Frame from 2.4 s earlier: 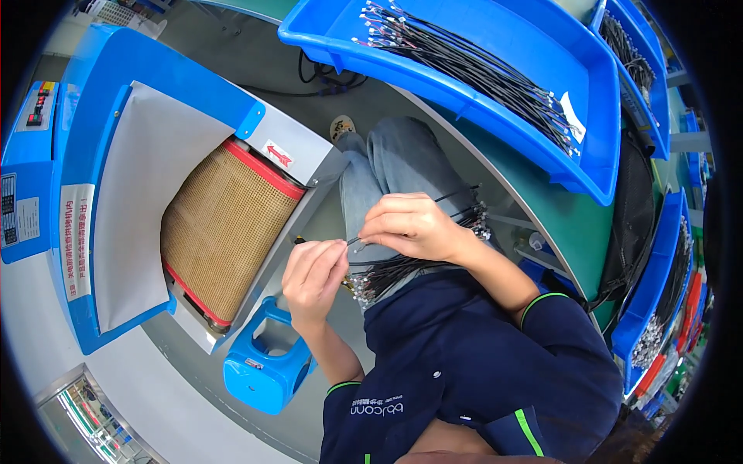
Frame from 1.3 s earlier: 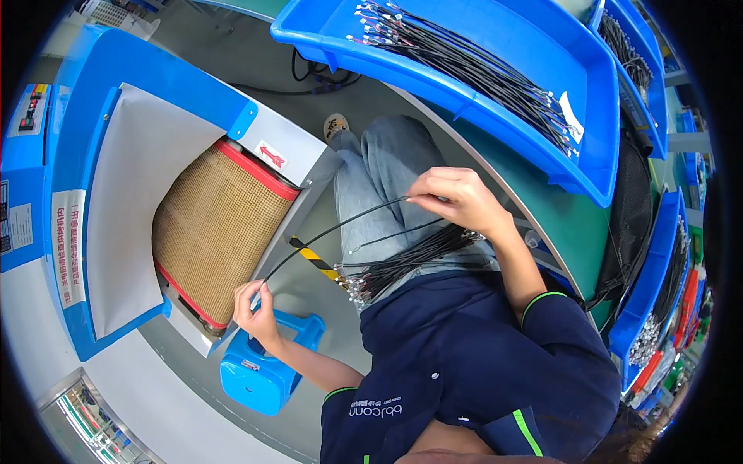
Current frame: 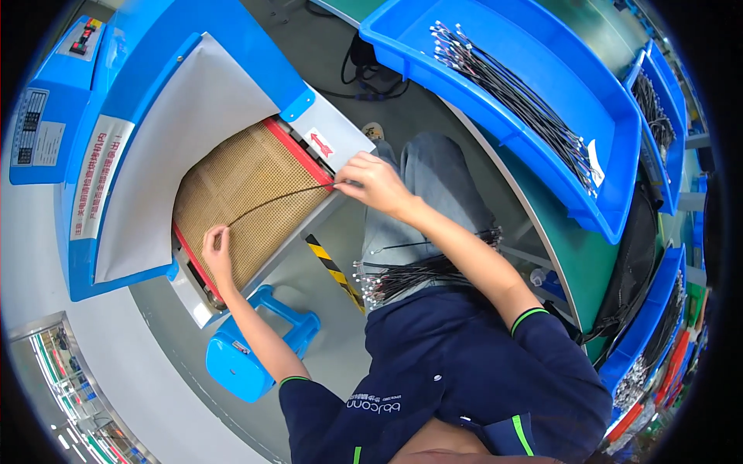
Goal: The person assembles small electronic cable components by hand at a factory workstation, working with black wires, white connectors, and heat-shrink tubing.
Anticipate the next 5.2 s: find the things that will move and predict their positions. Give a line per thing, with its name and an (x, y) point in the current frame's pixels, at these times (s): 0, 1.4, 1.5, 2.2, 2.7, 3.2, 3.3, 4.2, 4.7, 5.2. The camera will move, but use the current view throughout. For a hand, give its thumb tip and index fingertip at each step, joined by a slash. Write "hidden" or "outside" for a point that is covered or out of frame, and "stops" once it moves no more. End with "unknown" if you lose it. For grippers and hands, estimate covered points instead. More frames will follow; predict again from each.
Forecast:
black cable with white connectors: (275, 198) (296, 176) stops
black cable with white connectors: (418, 244) (440, 228) (442, 226) (445, 223) (447, 223) (449, 224) (442, 225) (394, 225) (390, 229) (386, 238)
left hand: (226, 229)/(225, 229) (394, 244)/(393, 243) (403, 240)/(400, 238) (411, 237)/(405, 233) (413, 236)/(413, 230) (418, 235)/(418, 229) (412, 235)/(412, 230) (349, 247)/(347, 245) (339, 252)/(337, 250) (331, 255)/(328, 253)
right hand: (341, 187)/(342, 181) (434, 230)/(429, 226) (430, 231)/(426, 225) (425, 232)/(421, 227) (432, 230)/(430, 225) (445, 229)/(443, 222) (451, 224)/(448, 217) (482, 203)/(481, 197) (478, 203)/(476, 198) (476, 215)/(477, 210)

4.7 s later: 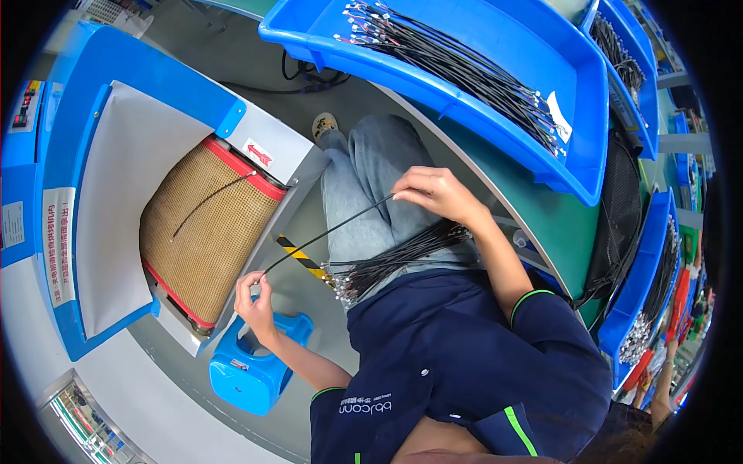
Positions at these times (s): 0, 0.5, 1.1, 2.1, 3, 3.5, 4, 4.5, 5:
black cable with white connectors: (326, 233) (321, 244) (232, 243) (206, 211) stops
black cable with white connectors: hidden hidden hidden (358, 250) (387, 216) (399, 208) (393, 215) (392, 217) (387, 219)
left hand: (264, 276)/(259, 275) (255, 280)/(250, 280) (191, 275)/(189, 273) (242, 255)/(238, 246) (328, 242)/(324, 236) (341, 244)/(342, 235) stops
right hand: (398, 198)/(396, 192) (397, 213)/(398, 207) (287, 220)/(289, 213) (366, 254)/(370, 244) (383, 221)/(382, 214) (375, 226)/(369, 222) (364, 239)/(359, 235) (364, 238)/(357, 235) (371, 232)/(367, 225)

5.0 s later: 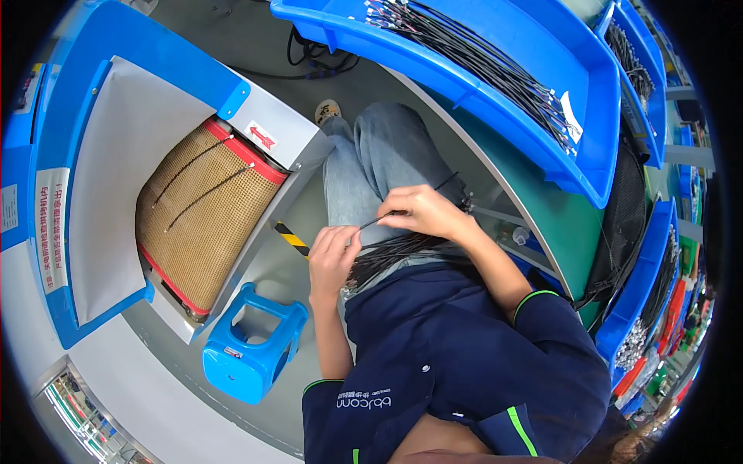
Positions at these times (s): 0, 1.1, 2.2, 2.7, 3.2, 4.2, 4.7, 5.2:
black cable with white connectors: (404, 209) (404, 205) (347, 216) (343, 220) (344, 226) (248, 221) (192, 206) (189, 198)
left hand: (355, 234)/(354, 227) (355, 228)/(353, 223) (283, 255)/(279, 254) (278, 262)/(274, 261) (276, 269)/(271, 266) (188, 262)/(186, 259) (146, 258)/(141, 254) (239, 251)/(233, 237)
right hand: (386, 221)/(382, 214) (402, 213)/(395, 204) (434, 188)/(431, 179) (432, 190)/(428, 181) (431, 198)/(431, 192) (309, 206)/(308, 201) (262, 220)/(257, 201) (362, 246)/(363, 242)

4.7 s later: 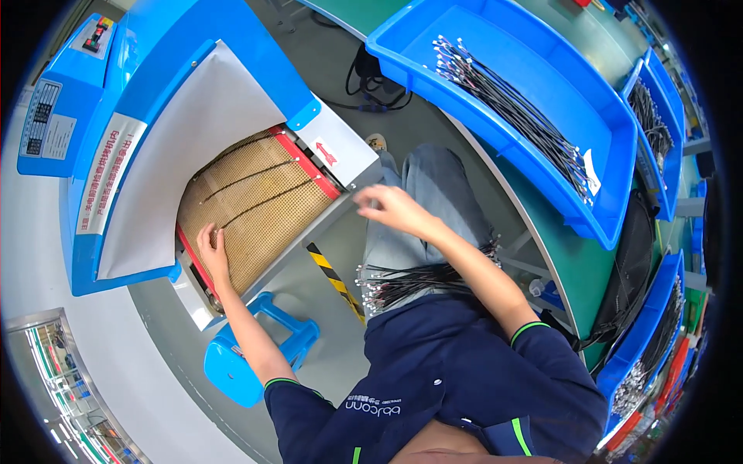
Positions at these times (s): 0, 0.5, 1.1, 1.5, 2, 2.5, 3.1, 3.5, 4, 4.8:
black cable with white connectors: (267, 200) (279, 185) stops
black cable with white connectors: hidden (421, 256) (433, 231) (435, 234) (448, 232) (453, 235) (450, 229) (449, 233) (450, 233) (429, 226)
left hand: (221, 230)/(216, 225) (326, 237)/(323, 225) (380, 240)/(378, 232) (390, 244)/(391, 239) (408, 244)/(407, 239) (420, 242)/(417, 236) (417, 244)/(417, 240) (410, 242)/(410, 234) (414, 241)/(414, 234) (388, 240)/(388, 236)
right hand: (362, 213)/(358, 199) (423, 250)/(423, 248) (437, 226)/(436, 223) (432, 231)/(428, 226) (428, 238)/(424, 232) (432, 235)/(427, 231) (431, 241)/(426, 236) (425, 239)/(421, 232) (427, 238)/(425, 232) (462, 220)/(459, 210)

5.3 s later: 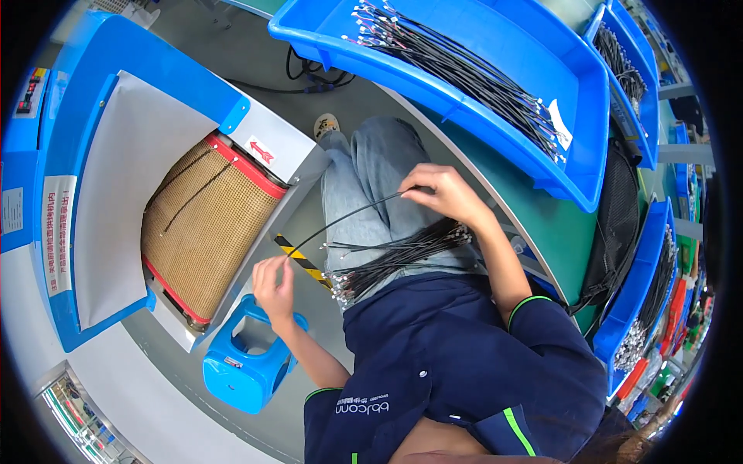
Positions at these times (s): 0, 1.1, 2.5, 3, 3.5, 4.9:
black cable with white connectors: (345, 216) (327, 243) (199, 199) stops
black cable with white connectors: hidden hidden hidden (378, 253) (388, 236) (403, 211)
left hand: (286, 261)/(283, 258) (260, 278)/(256, 276) (191, 259)/(181, 251) (329, 249)/(330, 237) (338, 252)/(339, 244) (353, 244)/(350, 237)
right hand: (405, 195)/(403, 190) (402, 217)/(402, 212) (356, 257)/(358, 251) (380, 250)/(386, 243) (390, 238)/(391, 232) (367, 236)/(361, 230)

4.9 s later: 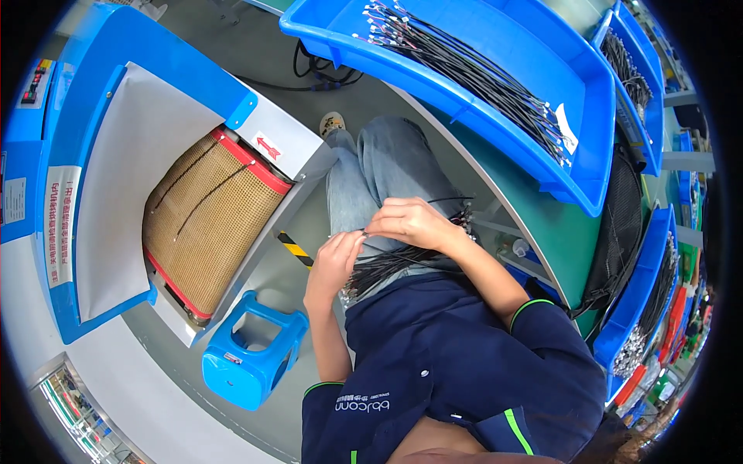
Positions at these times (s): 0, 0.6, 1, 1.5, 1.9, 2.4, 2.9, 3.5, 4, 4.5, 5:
black cable with white connectors: (414, 210) (412, 213) (408, 215) (395, 212) (387, 214) (353, 213) (345, 227) (337, 239) (338, 244) (332, 246) (229, 229)
left hand: (363, 242)/(360, 234) (361, 238)/(358, 233) (361, 240)/(361, 236) (344, 241)/(342, 236) (326, 246)/(324, 243) (287, 259)/(284, 257) (280, 268)/(277, 266) (270, 273)/(267, 272) (268, 277)/(265, 275) (261, 276)/(259, 274) (183, 260)/(180, 258)
right hand: (378, 234)/(372, 228) (376, 239)/(372, 232) (382, 233)/(379, 226) (395, 219)/(390, 211) (404, 211)/(404, 204) (422, 199)/(422, 192) (420, 200)/(420, 193) (413, 209)/(412, 202) (412, 220)/(413, 214) (408, 223)/(406, 221) (285, 219)/(283, 210)

